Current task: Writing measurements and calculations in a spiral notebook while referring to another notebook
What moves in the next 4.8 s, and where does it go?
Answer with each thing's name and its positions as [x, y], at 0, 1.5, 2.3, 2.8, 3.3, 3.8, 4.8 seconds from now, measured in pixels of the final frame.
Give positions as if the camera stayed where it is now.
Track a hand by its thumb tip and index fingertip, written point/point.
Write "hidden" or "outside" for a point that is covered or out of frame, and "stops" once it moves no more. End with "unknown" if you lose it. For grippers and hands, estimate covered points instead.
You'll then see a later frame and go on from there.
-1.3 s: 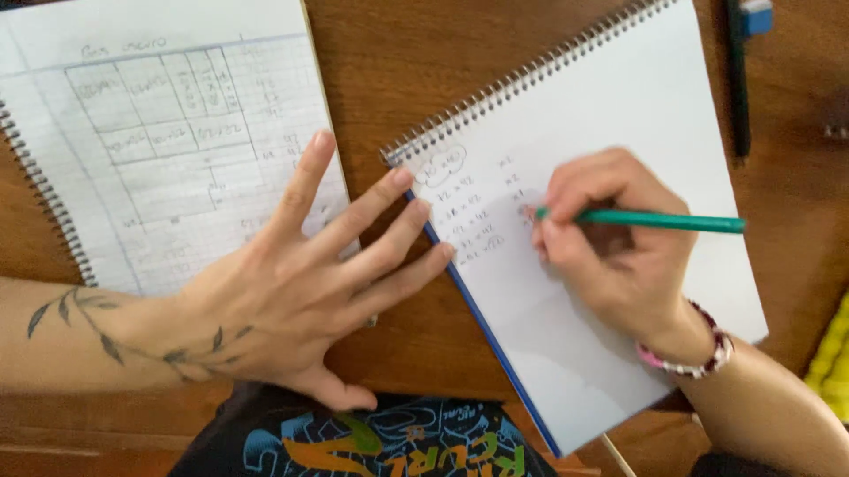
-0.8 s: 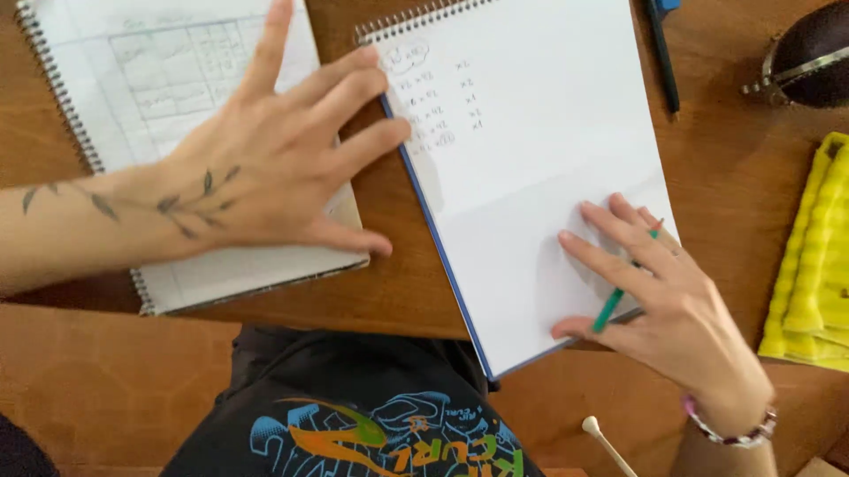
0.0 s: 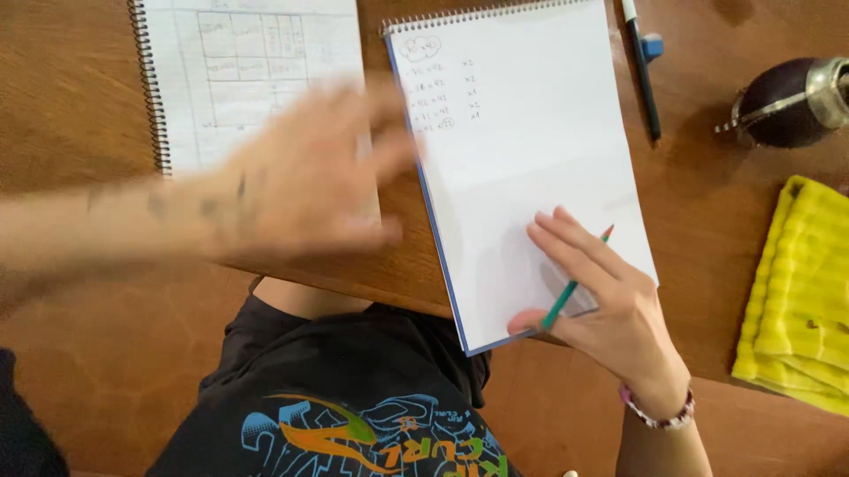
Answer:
blue-edged spiral notebook with plain pages: [520, 172] [574, 220] [378, 227] [384, 238] [401, 238] stops
green pencil: [574, 282] hidden [674, 250] [558, 293] [516, 265] [528, 287] [537, 359]
left hand: [400, 245]/[417, 150] [399, 222]/[408, 155] [374, 285]/[374, 286] [390, 372]/[402, 358] [420, 361]/[430, 357] [413, 376]/[438, 363] [409, 362]/[429, 361]
right hand: [509, 331]/[533, 236] [702, 198]/[729, 172] [618, 224]/[646, 190] [548, 351]/[562, 231] [486, 296]/[496, 281] [495, 309]/[508, 299] [510, 360]/[512, 353]

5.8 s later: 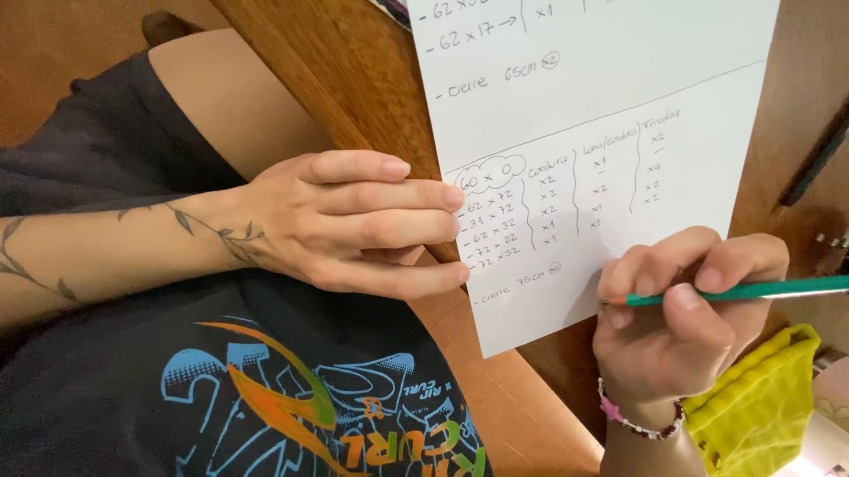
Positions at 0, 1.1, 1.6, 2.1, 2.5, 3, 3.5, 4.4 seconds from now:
green pencil: [736, 291] hidden hidden [606, 447] [695, 252] [619, 281] [615, 285] [744, 264]
left hand: [442, 254]/[468, 271] [419, 251]/[446, 267] [428, 236]/[450, 263] [432, 225]/[461, 256] [443, 234]/[457, 261] [441, 253]/[460, 269] [447, 257]/[461, 270] [450, 259]/[488, 247]

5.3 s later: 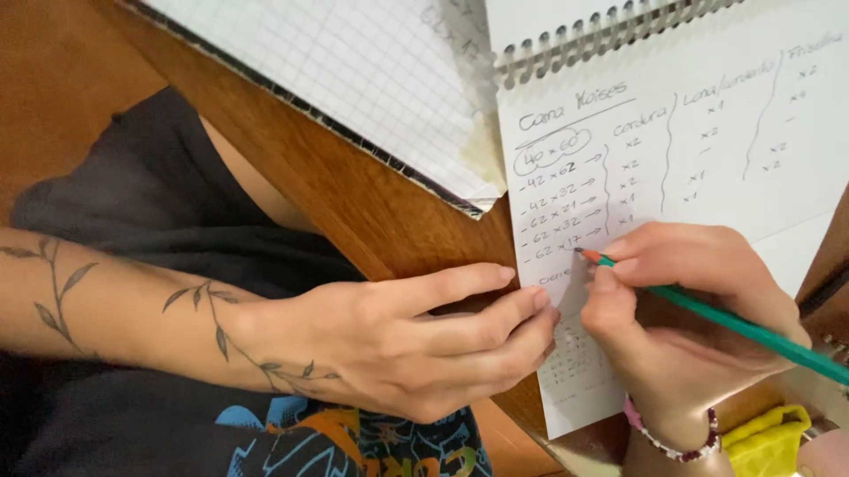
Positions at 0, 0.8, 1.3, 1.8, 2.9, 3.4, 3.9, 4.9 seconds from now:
blue-edged spiral notebook with plain pages: [670, 232] [657, 185] [725, 164] outside [640, 12] [665, 213] [671, 194] [671, 194]
green pencil: [716, 315] outside outside outside outside outside hidden hidden
left hand: [500, 373]/[543, 328] [609, 394]/[655, 387] [832, 376]/outside unknown
right hand: [601, 254]/[622, 270] outside outside outside outside outside unknown

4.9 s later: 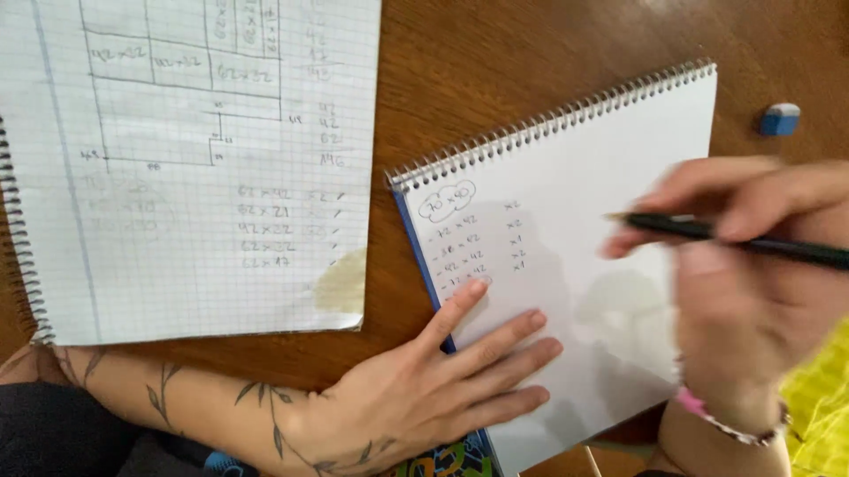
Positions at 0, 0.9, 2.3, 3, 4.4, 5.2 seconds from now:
black pen with white cap: [749, 241] [635, 227] [639, 232] [645, 225] [611, 250] [630, 338]
left hand: [480, 409]/[550, 392] [471, 397]/[535, 372] [490, 396]/[544, 364] [499, 391]/[547, 362] [468, 437]/[519, 396] [479, 425]/[522, 398]
right hand: [700, 246]/[732, 223] [509, 196]/[523, 199] [535, 195]/[542, 210] [538, 184]/[555, 193] [499, 203]/[515, 200] [526, 282]/[539, 287]

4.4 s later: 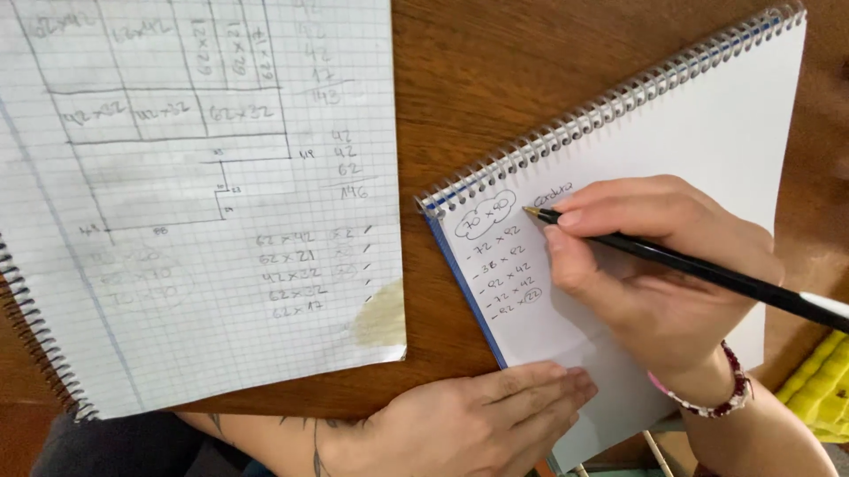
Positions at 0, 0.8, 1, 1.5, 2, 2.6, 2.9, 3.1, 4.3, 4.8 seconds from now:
black pen with white cap: [696, 268] [721, 361] [768, 280] [738, 236] [746, 297] [811, 174] [805, 173] [784, 193] hidden hidden
left hand: [532, 459]/[582, 410] [544, 448]/[585, 413] [552, 440]/[583, 416] [551, 433]/[580, 413] [554, 433]/[584, 409] [550, 440]/[582, 420] [548, 436]/[589, 410] [531, 418]/[593, 400] unknown
right hand: [552, 218]/[573, 216] [586, 299]/[604, 307] [644, 258]/[682, 253] [617, 184]/[645, 186] [629, 240]/[652, 246] [713, 177]/[751, 166] [639, 180]/[680, 177] [634, 175]/[664, 176] unknown

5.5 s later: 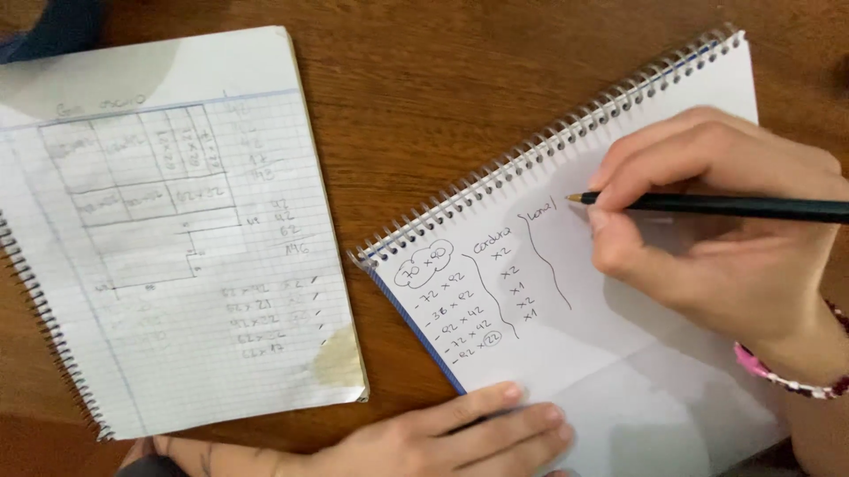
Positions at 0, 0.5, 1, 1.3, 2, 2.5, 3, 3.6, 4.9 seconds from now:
black pen with white cap: [736, 207] [750, 217] [734, 205] [724, 206] [728, 193] [724, 190] [725, 185] [723, 182] [759, 190]
left hand: outside/[565, 458] [426, 366]/[406, 296] [409, 329]/[401, 295] [407, 329]/[405, 296] [406, 329]/[400, 289] [404, 326]/[398, 289] [404, 330]/[398, 289] [403, 330]/[397, 288] [404, 332]/[411, 285]
right hand: [587, 205]/[609, 199] [595, 197]/[604, 205] [596, 199]/[608, 201] [597, 195]/[607, 194] [602, 190]/[622, 184] [606, 194]/[624, 188] [607, 185]/[631, 183] [612, 180]/[639, 171] [640, 164]/[663, 164]

